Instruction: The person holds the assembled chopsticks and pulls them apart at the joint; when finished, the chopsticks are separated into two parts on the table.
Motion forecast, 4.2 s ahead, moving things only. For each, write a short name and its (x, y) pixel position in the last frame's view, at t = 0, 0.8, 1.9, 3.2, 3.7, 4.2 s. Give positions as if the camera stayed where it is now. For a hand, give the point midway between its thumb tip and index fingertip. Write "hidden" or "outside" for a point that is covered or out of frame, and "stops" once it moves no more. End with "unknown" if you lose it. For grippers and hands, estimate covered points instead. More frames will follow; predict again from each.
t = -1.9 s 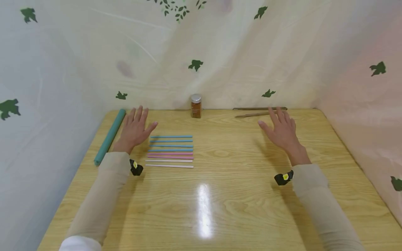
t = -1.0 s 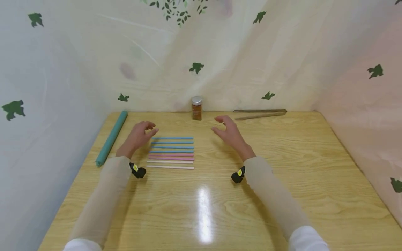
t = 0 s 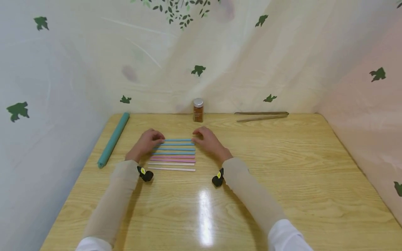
blue chopstick half: (165, 140) (172, 137) (180, 139) (186, 139) stops
blue chopstick half: (185, 140) (191, 135) (200, 138) (206, 140) (208, 139) (210, 139)
left hand: (164, 140) (172, 136) (188, 139) (194, 139) stops
right hand: (193, 137) (197, 135) (196, 139) (200, 139) (205, 139) (208, 139)

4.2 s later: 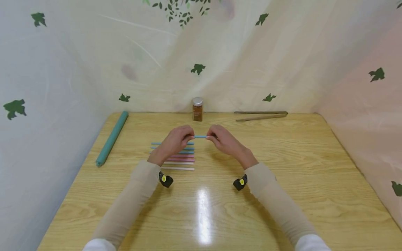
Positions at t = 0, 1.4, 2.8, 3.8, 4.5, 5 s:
blue chopstick half: (188, 137) hidden (218, 134) stops
blue chopstick half: (209, 138) (260, 134) (244, 133) stops
right hand: (208, 138) (255, 134) (240, 133) (240, 133) (242, 130) (231, 123)

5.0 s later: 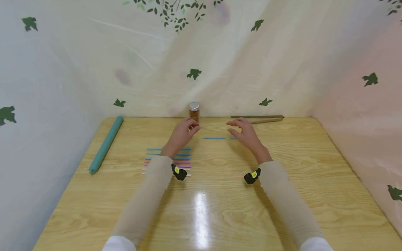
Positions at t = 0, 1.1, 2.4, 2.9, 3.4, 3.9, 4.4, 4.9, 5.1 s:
blue chopstick half: (157, 149) (157, 149) (170, 143) (174, 145) (177, 145) (142, 141) (168, 140) (197, 143) (206, 144)
blue chopstick half: (183, 149) (183, 149) (190, 141) (194, 145) (197, 144) (232, 140) (242, 141) (248, 142) (246, 144)
left hand: (201, 128) (157, 143) (175, 144) (182, 146) (185, 145) (152, 140) (175, 139) (203, 142) (210, 143)
right hand: (228, 127) (188, 143) (190, 141) (189, 145) (191, 145) (224, 139) (236, 139) (244, 142) (242, 143)

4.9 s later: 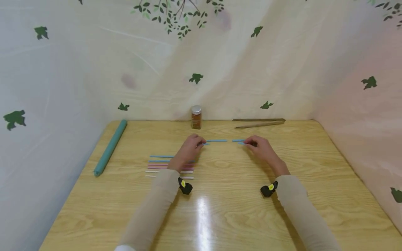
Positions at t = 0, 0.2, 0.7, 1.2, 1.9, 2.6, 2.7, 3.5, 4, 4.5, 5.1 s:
blue chopstick half: (199, 145) (207, 146) (213, 146) (215, 146) stops
blue chopstick half: (182, 157) (182, 157) (182, 157) (182, 157) (182, 157) (182, 157) (182, 157) (182, 157) (182, 157) (181, 158) (189, 152)
left hand: (205, 144) (212, 145) (219, 145) (221, 145) (223, 144) (221, 141) (219, 139) (183, 140) (161, 147) (161, 157) (171, 154)
right hand: (245, 144) (244, 145) (241, 145) (240, 145) (240, 145) (238, 143) (235, 142) (207, 146) (194, 150) (191, 157) (192, 151)

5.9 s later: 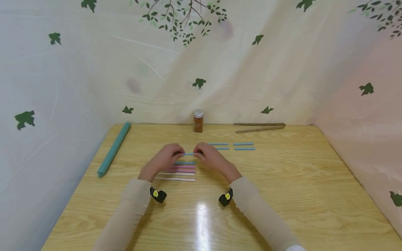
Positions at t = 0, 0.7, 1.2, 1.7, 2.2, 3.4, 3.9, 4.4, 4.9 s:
blue chopstick half: (179, 154) (184, 151) (210, 153) (216, 155) (218, 153) stops
blue chopstick half: (199, 155) (237, 151) (252, 152) (247, 154) stops
right hand: (196, 154) (229, 150) (244, 150) (243, 153) (243, 153) (226, 148) (219, 153) (217, 152) (202, 157)

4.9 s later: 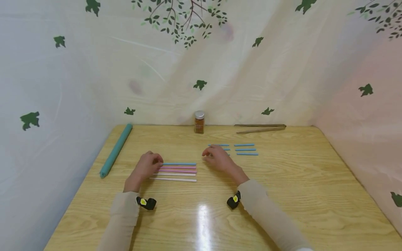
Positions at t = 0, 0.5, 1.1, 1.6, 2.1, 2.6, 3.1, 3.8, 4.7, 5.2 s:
blue chopstick half: (165, 164) (164, 164) (168, 161) (177, 161) (180, 160) (149, 154) (179, 150) (214, 158) (219, 160) (219, 160)
blue chopstick half: (185, 164) (185, 164) (189, 161) (197, 159) (200, 160) (233, 152) (243, 152) (252, 159) (249, 160) (248, 160)
left hand: (163, 163) (162, 163) (168, 159) (183, 161) (188, 161) (160, 153) (185, 151) (220, 157) (224, 159) (218, 152)
right hand: (203, 157) (193, 165) (195, 160) (193, 158) (193, 160) (222, 151) (240, 152) (249, 159) (245, 159) (241, 155)

